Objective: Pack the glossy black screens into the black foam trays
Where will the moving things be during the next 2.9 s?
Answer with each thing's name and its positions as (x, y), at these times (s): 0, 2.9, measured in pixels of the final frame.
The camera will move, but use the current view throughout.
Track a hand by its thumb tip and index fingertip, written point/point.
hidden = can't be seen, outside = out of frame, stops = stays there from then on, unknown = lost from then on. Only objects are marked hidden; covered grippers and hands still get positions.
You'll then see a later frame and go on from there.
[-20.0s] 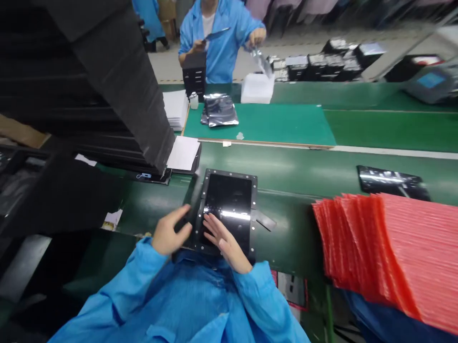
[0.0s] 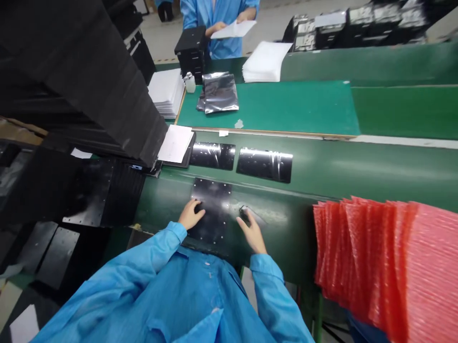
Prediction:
black studded hinged case: (210, 212) (188, 209)
glossy black screen: (265, 164) (208, 213)
left hand: (206, 211)/(203, 203) (143, 225)/(148, 225)
right hand: (234, 216)/(240, 209) (226, 188)/(226, 195)

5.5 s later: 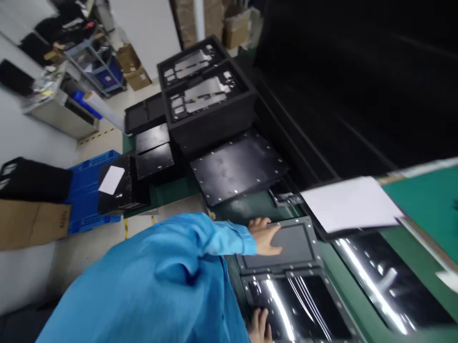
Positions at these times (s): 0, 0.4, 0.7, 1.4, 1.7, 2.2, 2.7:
black studded hinged case: (290, 281) outside outside outside outside hidden hidden
black studded hinged case: hidden hidden hidden (238, 173) (276, 260) (309, 329) (304, 310)
left hand: (282, 256)/(280, 231) outside/(264, 340) (257, 326)/(269, 319) (247, 158)/(237, 142) (268, 225)/(270, 218) outside/(321, 321) outside/(320, 328)
right hand: (244, 313)/(247, 296) outside/(308, 335) outside (260, 201)/(261, 193) (295, 271)/(292, 267) outside outside

